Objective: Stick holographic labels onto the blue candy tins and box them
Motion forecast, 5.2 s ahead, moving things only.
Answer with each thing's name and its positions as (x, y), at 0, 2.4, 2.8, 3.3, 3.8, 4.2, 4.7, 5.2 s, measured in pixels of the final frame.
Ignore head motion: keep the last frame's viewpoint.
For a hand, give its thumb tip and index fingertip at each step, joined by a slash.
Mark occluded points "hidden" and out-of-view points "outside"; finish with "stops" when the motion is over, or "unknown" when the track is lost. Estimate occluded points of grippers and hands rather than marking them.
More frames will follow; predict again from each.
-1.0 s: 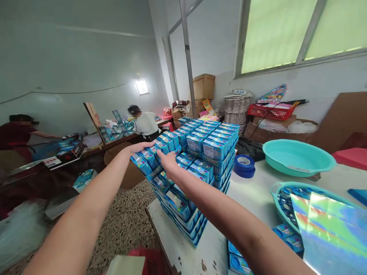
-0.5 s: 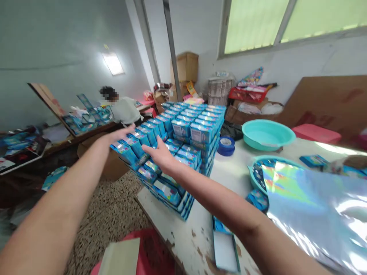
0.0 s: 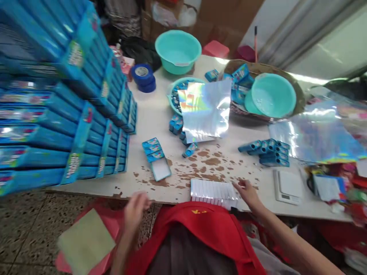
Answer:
holographic label sheet: (206, 109) (225, 101) (227, 174) (237, 197) (243, 198) (234, 229) (202, 228) (206, 236)
left hand: (157, 188)/(158, 189) (225, 118)/(219, 120) (227, 204)/(227, 196) (222, 185)/(207, 163) (220, 204)/(219, 192) (218, 211)/(218, 209) (201, 213)/(199, 214) (207, 214)/(202, 213)
right hand: (232, 179)/(238, 181) (244, 214)/(232, 213) (243, 178)/(237, 174) (266, 206)/(261, 189) (277, 222)/(270, 207) (255, 225)/(253, 201) (213, 218)/(209, 206) (220, 216)/(217, 215)

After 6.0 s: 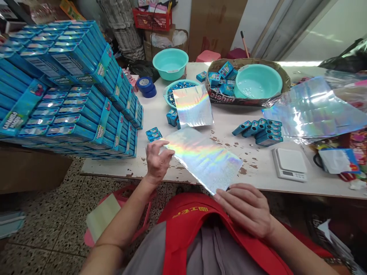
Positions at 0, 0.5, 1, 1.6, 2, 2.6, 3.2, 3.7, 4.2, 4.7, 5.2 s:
holographic label sheet: (204, 159) (202, 152) (196, 162) (198, 180) (202, 177) hidden hidden hidden hidden hidden hidden
stack of holographic label sheets: (193, 105) (193, 105) (193, 105) (193, 105) (193, 105) (193, 105) (194, 94) (221, 85) (222, 88) stops
pair of blue candy tins: (185, 135) (185, 135) (185, 135) (185, 135) (185, 135) (185, 135) (186, 134) (196, 131) (193, 128) (196, 132) (198, 138)
blue candy tin: hidden hidden hidden hidden hidden hidden hidden (195, 117) (192, 119) (192, 125) (192, 131)
left hand: (173, 151)/(174, 153) (179, 143)/(176, 146) (185, 148)/(188, 143) (191, 172)/(194, 166) (191, 180)/(194, 180) (193, 163)/(192, 162) (185, 136)/(183, 133) (195, 134)/(194, 129) (186, 145)/(183, 137) (197, 140)/(193, 124) (202, 145)/(197, 134)
right hand: (229, 207)/(215, 201) (199, 201)/(194, 200) (185, 191)/(187, 194) (199, 180)/(196, 169) (213, 177)/(212, 179) (227, 155)/(224, 155) (210, 92)/(211, 93) (229, 85)/(238, 81) (195, 133)/(190, 119) (197, 139)/(191, 126) (198, 128)/(194, 128)

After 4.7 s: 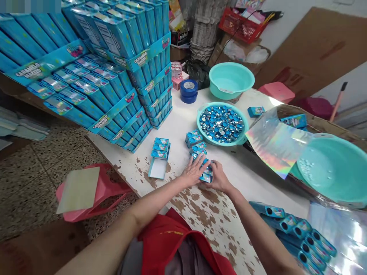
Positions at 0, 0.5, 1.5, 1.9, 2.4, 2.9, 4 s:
small blue display tray: (159, 159) (159, 159) (159, 159) (159, 159) (159, 158) (169, 162) (174, 161)
pair of blue candy tins: (206, 173) (204, 183) (161, 163) (171, 166) stops
blue candy tin: (208, 160) (203, 167) (182, 174) (156, 175) (170, 178) stops
left hand: (202, 182)/(209, 162) (203, 190)/(207, 175) (158, 172)/(163, 156) (141, 176)/(143, 165) (151, 177)/(150, 165) (164, 157)/(166, 152) (197, 210)/(199, 202)
right hand: (202, 181)/(206, 162) (211, 172)/(208, 166) (182, 178)/(184, 170) (161, 180)/(156, 171) (159, 180)/(167, 165) (172, 161)/(176, 153) (204, 211)/(205, 215)

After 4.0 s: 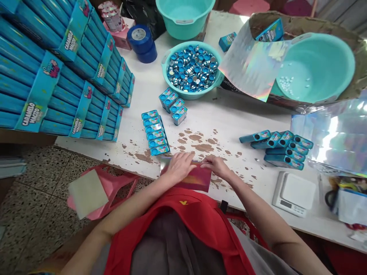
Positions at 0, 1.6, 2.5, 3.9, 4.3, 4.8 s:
holographic label sheet: (186, 174) (189, 172) (226, 159) (189, 168) stops
small holographic label: hidden hidden hidden hidden (213, 160) (155, 155)
left hand: (192, 165)/(192, 158) (207, 157)/(206, 161) (228, 161)/(228, 165) (204, 151)/(205, 155) (209, 156)/(211, 158) (149, 155)/(151, 154)
right hand: (199, 163)/(202, 166) (214, 165)/(207, 157) unknown

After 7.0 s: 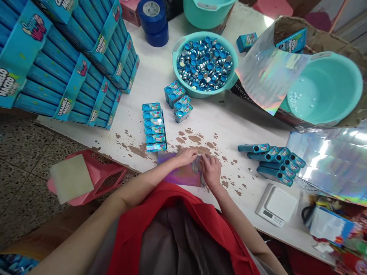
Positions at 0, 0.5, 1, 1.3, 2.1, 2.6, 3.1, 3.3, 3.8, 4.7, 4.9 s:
small holographic label: hidden hidden (192, 157) (154, 143) (156, 140) stops
small holographic label: hidden hidden hidden hidden hidden hidden hidden (202, 170) (189, 152) (155, 133) (156, 133)
left hand: (196, 154)/(196, 157) (195, 152)/(195, 155) (188, 159)/(187, 164) (146, 145)/(150, 143) (147, 146)/(146, 145) (190, 155)/(190, 155) (190, 151)/(191, 154) (193, 148)/(196, 150) (184, 154)/(183, 155) (145, 131)/(148, 130) (150, 139)/(147, 136)
right hand: (202, 161)/(201, 154) (203, 168)/(202, 168) (195, 155)/(198, 157) (160, 140)/(162, 142) (165, 134)/(168, 134) (193, 157)/(196, 153) (195, 168)/(194, 165) (201, 162)/(202, 164) (189, 152)/(192, 153) (155, 129)/(163, 127) (161, 127)/(165, 127)

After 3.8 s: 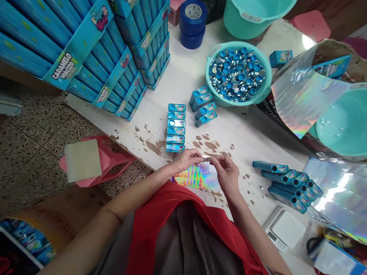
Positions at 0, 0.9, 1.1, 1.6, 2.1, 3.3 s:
small holographic label: (206, 158) (174, 133) stops
left hand: (204, 160)/(202, 161) (167, 130)/(169, 128) (171, 138)/(167, 134) (206, 157)/(206, 154) (204, 156)/(205, 158) (164, 121)/(167, 119)
right hand: (212, 159)/(213, 160) (178, 129)/(185, 128) (185, 129)/(187, 129) (214, 162)/(219, 159) (206, 167)/(206, 162) (176, 122)/(178, 123)

